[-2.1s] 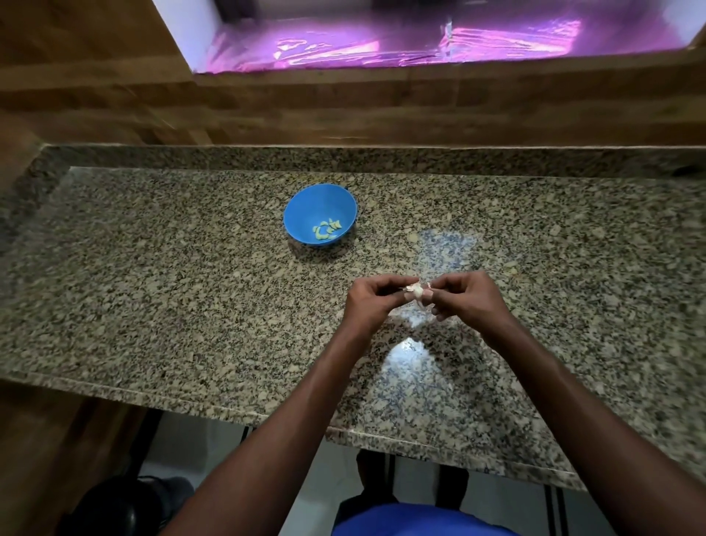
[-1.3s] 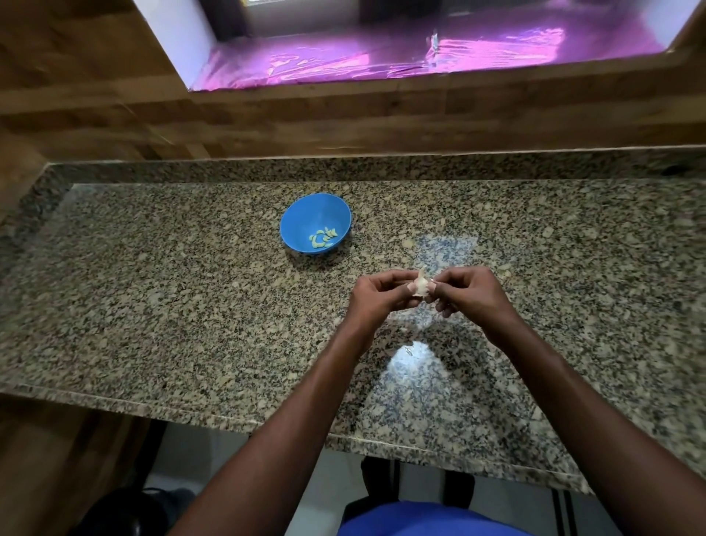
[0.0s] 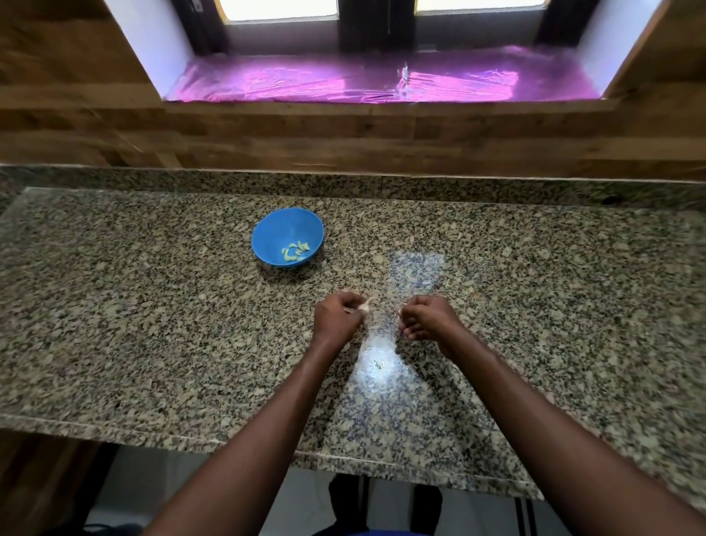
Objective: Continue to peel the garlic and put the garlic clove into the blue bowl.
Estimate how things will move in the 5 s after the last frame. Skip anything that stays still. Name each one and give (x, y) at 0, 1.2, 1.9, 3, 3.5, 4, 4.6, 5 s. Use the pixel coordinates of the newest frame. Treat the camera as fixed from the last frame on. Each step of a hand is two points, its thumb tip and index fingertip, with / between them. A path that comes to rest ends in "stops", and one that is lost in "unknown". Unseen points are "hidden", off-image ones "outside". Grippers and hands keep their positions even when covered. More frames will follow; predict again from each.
garlic bulb: (363, 306) (340, 315) stops
garlic clove: (400, 311) (408, 352) hidden (399, 346) (399, 337) (401, 333) stops
left hand: (366, 311)/(365, 300) (379, 374)/(365, 337) (379, 375)/(365, 338) (390, 346)/(391, 342) (392, 337)/(390, 337) (392, 332)/(390, 330) (384, 338)/(382, 336) (387, 332)/(387, 335)
right hand: (406, 316)/(404, 318) (413, 353)/(416, 354) (408, 354)/(412, 351) (406, 346)/(408, 346) (405, 335)/(407, 342) (411, 337)/(409, 336) (406, 334)/(408, 338) (409, 333)/(414, 336)

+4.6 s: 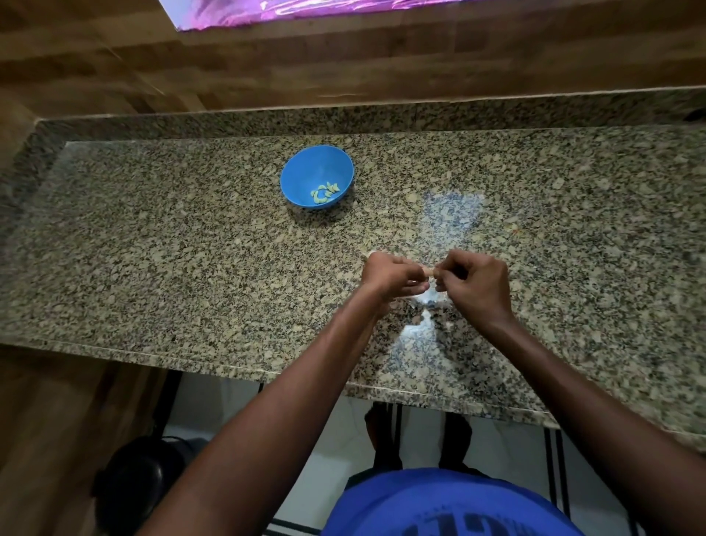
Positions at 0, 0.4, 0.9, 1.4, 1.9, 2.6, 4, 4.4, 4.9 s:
garlic clove: (431, 272) (434, 269) (438, 275) (443, 269) (450, 267) (452, 261) (446, 268) (443, 261) (417, 240)
garlic skin pieces: hidden hidden hidden hidden (421, 286) hidden hidden (424, 270) (421, 281)
left hand: (418, 277)/(416, 274) (421, 270)/(421, 274) (426, 276)/(426, 278) (429, 275)/(428, 275) (415, 286)/(420, 280) (441, 263)/(441, 259) (434, 270)/(431, 268) (419, 268)/(422, 263) (403, 291)/(414, 269)
right hand: (442, 272)/(443, 275) (445, 270)/(450, 273) (446, 278)/(447, 280) (454, 274)/(460, 276) (459, 269)/(462, 273) (457, 262)/(465, 267) (458, 266)/(456, 273) (454, 262)/(456, 263) (420, 236)/(426, 232)

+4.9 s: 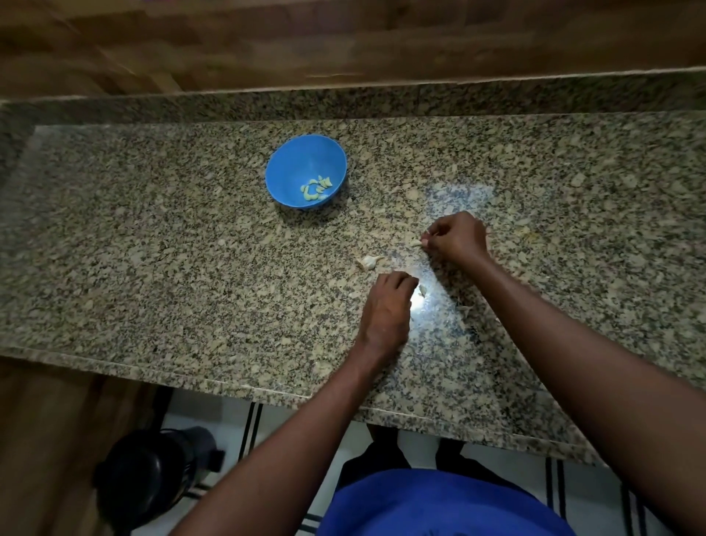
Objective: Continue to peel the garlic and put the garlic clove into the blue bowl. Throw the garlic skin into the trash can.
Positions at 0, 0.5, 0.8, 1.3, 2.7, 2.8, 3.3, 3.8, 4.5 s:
garlic skin pieces: (420, 291) (419, 305) (419, 314) (410, 326) (380, 335) (321, 361) outside outside outside
garlic skin scraps: (464, 308) (460, 313) (458, 310) (458, 317) (429, 345) (365, 366) outside outside outside
left hand: (400, 301)/(413, 277) (420, 307)/(423, 311) (410, 312)/(415, 314) (397, 318)/(400, 327) (377, 347)/(378, 342) (316, 374)/(313, 369) outside outside outside
right hand: (421, 241)/(427, 236) (459, 322)/(460, 310) (465, 309)/(460, 314) (456, 330)/(457, 326) (422, 347)/(424, 353) (363, 372)/(364, 368) outside outside (5, 522)/outside

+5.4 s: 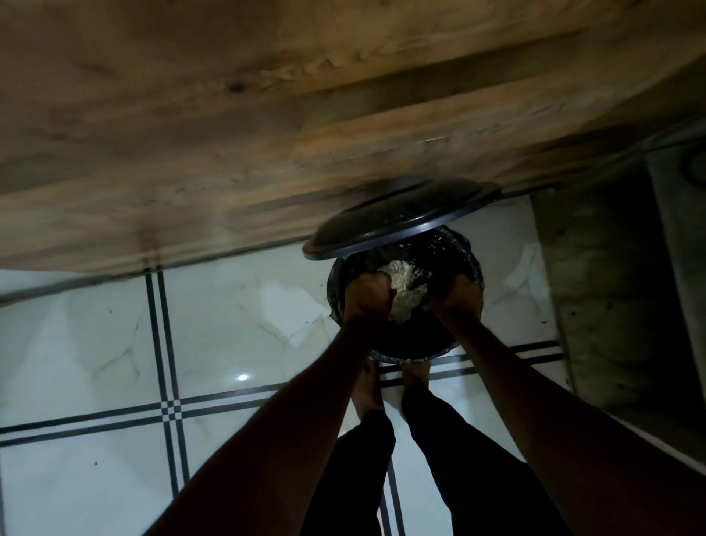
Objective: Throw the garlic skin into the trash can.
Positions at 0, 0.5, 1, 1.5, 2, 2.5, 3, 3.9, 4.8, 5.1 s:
left hand: (397, 306)/(384, 297) (607, 333)/(642, 317) unknown
right hand: (432, 288)/(442, 289) outside unknown

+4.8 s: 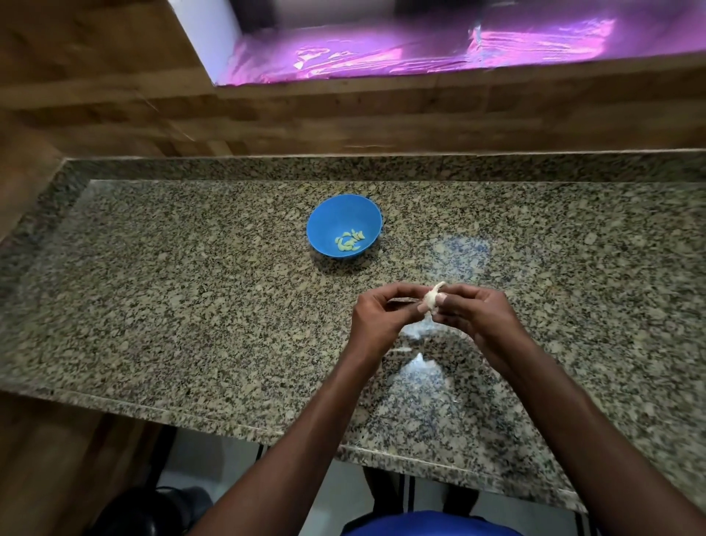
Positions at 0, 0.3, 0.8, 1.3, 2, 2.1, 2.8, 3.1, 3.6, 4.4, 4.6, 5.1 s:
garlic bulb: (432, 298) (433, 300) (432, 298) (397, 298) (390, 298) stops
garlic clove: hidden hidden hidden (433, 316) (442, 342) (442, 342) (442, 342) (442, 342) (445, 341) (450, 340) (453, 336) (458, 334)
left hand: (426, 307)/(425, 294) (427, 307)/(423, 295) (425, 304)/(423, 293) (390, 306)/(392, 294) (400, 352)/(404, 329) (409, 357)/(407, 328) (413, 364)/(405, 328) (415, 366)/(406, 329) (418, 368)/(406, 329) (443, 337)/(444, 334) (448, 337)/(446, 334) (451, 333)/(447, 330)
right hand: (436, 301)/(434, 297) (438, 302)/(439, 300) (436, 301)/(431, 295) (438, 320)/(432, 312) (447, 344)/(451, 342) (442, 344)/(448, 346) (450, 335)/(446, 335) (442, 343)/(449, 339) (452, 339)/(445, 336) (460, 342)/(459, 339) (461, 339)/(465, 337) (465, 336)/(469, 337)

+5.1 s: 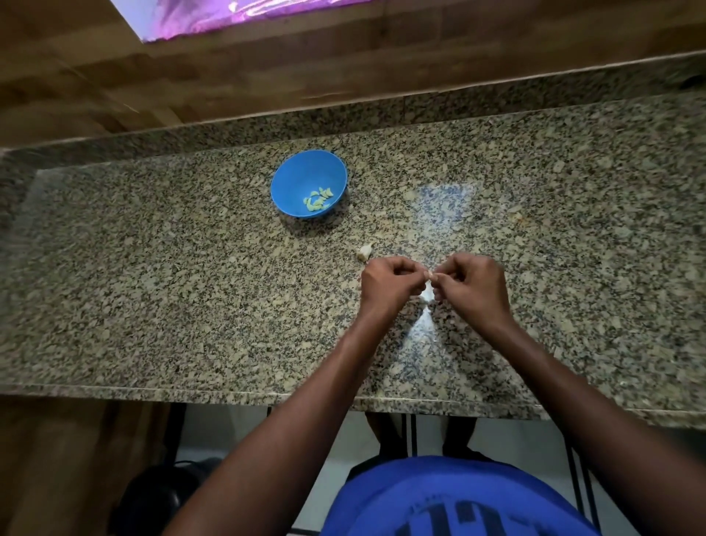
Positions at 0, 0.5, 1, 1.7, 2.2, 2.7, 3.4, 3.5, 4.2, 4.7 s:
garlic clove: (430, 276) (441, 273) (439, 275) (440, 280) (443, 273) (445, 274) (445, 276) (447, 276) stops
left hand: (423, 276)/(420, 274) (410, 292)/(412, 288) (411, 294)/(414, 289) (432, 281)/(430, 278) (432, 277)/(435, 271) (432, 277)/(434, 268) (435, 281)/(436, 271) (436, 279)/(437, 272) (442, 283)/(438, 272) (436, 284)/(435, 279)
right hand: (437, 277)/(442, 278) (445, 278)/(448, 278) (443, 281)/(446, 282) (448, 282)/(448, 284) (451, 284)/(442, 280) (453, 282)/(447, 282) (454, 280)/(451, 279) (455, 279)/(453, 280) (456, 276)/(459, 275) (454, 285)/(453, 284)

